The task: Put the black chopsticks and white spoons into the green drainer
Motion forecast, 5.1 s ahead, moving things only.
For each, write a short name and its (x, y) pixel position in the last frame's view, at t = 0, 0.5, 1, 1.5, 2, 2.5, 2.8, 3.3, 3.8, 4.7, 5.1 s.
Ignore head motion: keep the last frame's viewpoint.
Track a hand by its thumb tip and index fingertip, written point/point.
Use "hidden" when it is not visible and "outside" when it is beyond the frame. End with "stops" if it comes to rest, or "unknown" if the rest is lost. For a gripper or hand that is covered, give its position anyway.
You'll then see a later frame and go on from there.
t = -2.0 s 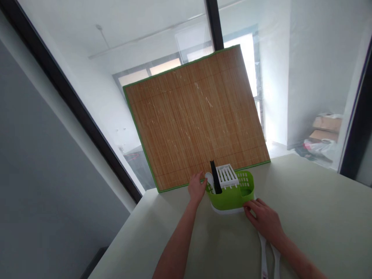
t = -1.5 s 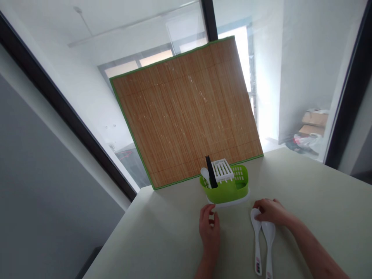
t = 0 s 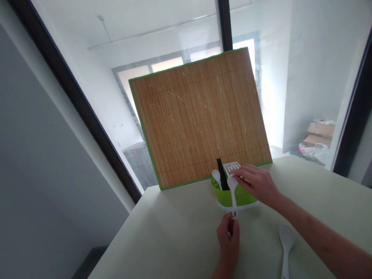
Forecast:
white spoon: (233, 194) (217, 176) (217, 180) (218, 180) (218, 180) (218, 180) (218, 180) (218, 180) hidden hidden hidden
white spoon: (286, 250) (286, 250) (286, 250) (286, 250) (286, 250) (256, 232) (247, 230) (243, 230) (216, 171) (218, 177) (216, 174)
left hand: (236, 221)/(237, 217) (238, 222)/(242, 223) (239, 223)/(243, 222) (240, 223)/(244, 222) (248, 229)/(250, 227) (249, 226)/(251, 222) (242, 222)/(243, 221) (233, 218)/(233, 217) (206, 167)/(205, 168) (210, 174)/(210, 175) (208, 172)/(207, 173)
right hand: (236, 178)/(231, 175) (217, 164)/(220, 166) (214, 171)/(216, 169) (278, 203)/(276, 202) (277, 222)/(278, 231) (247, 211)/(243, 210) (244, 212)/(238, 208) (245, 222)/(239, 212) (253, 217)/(248, 213) (249, 219)/(243, 217) (249, 219)/(243, 217)

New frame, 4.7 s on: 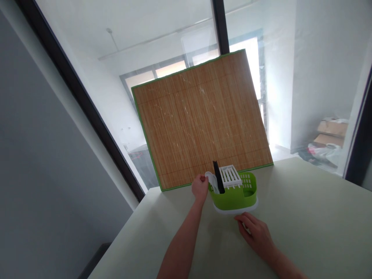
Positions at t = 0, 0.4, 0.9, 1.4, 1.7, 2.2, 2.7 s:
left hand: (206, 177)/(206, 179) (204, 175)/(203, 177) (209, 182)/(208, 185) (215, 214)/(215, 215) (224, 225)/(225, 234) (227, 230)/(228, 237) (226, 230)/(228, 237)
right hand: (241, 223)/(236, 221) (241, 224)/(236, 222) (241, 224)/(236, 223) (240, 222)/(236, 220) (245, 216)/(243, 208) (222, 184)/(230, 169) (230, 181)/(236, 169)

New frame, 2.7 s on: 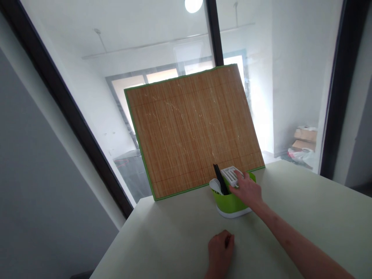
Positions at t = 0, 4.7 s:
green drainer: (234, 197) (250, 188)
black chopsticks: (221, 180) (237, 171)
bunch of white spoons: (216, 187) (232, 177)
right hand: (232, 184)/(236, 172) (248, 173)/(255, 163)

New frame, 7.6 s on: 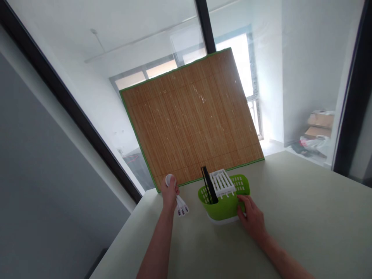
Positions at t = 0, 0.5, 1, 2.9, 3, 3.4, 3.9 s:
black chopsticks: (209, 185) (209, 185) (209, 185) (155, 177) (145, 192) (115, 235) (114, 251)
bunch of white spoons: (177, 198) (135, 242) (132, 250) hidden hidden (117, 277) (117, 277)
left hand: (174, 177)/(174, 181) (139, 239)/(135, 239) (141, 247)/(130, 242) (151, 160)/(158, 164) unknown

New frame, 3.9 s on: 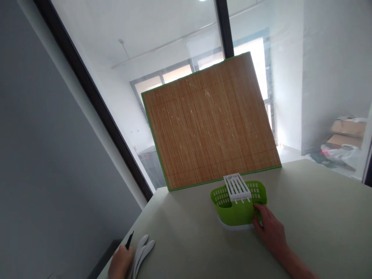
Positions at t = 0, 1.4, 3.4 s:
green drainer: (238, 205) (245, 206) (154, 203)
black chopsticks: (128, 242) outside outside
left hand: (129, 247)/(129, 249) (242, 214)/(231, 211) (186, 255)/(185, 237)
right hand: (256, 215)/(254, 207) (237, 257)/(241, 264) (237, 246)/(243, 251)

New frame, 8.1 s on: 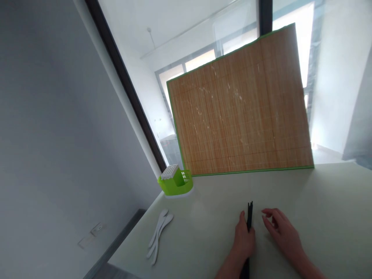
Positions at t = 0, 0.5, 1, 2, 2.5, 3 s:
black chopsticks: (248, 232) (261, 237) (258, 235) stops
bunch of white spoons: (159, 233) (159, 233) (159, 233) (162, 218) (257, 213) hidden
left hand: (251, 230)/(245, 211) (258, 236)/(252, 216) (260, 264)/(267, 253) (157, 232)/(158, 233) (248, 230)/(248, 224) (267, 250)/(267, 239)
right hand: (264, 217)/(263, 213) (259, 225)/(254, 218) (257, 227)/(251, 221) (256, 229)/(253, 225) (271, 215)/(270, 205) (263, 223)/(258, 219)

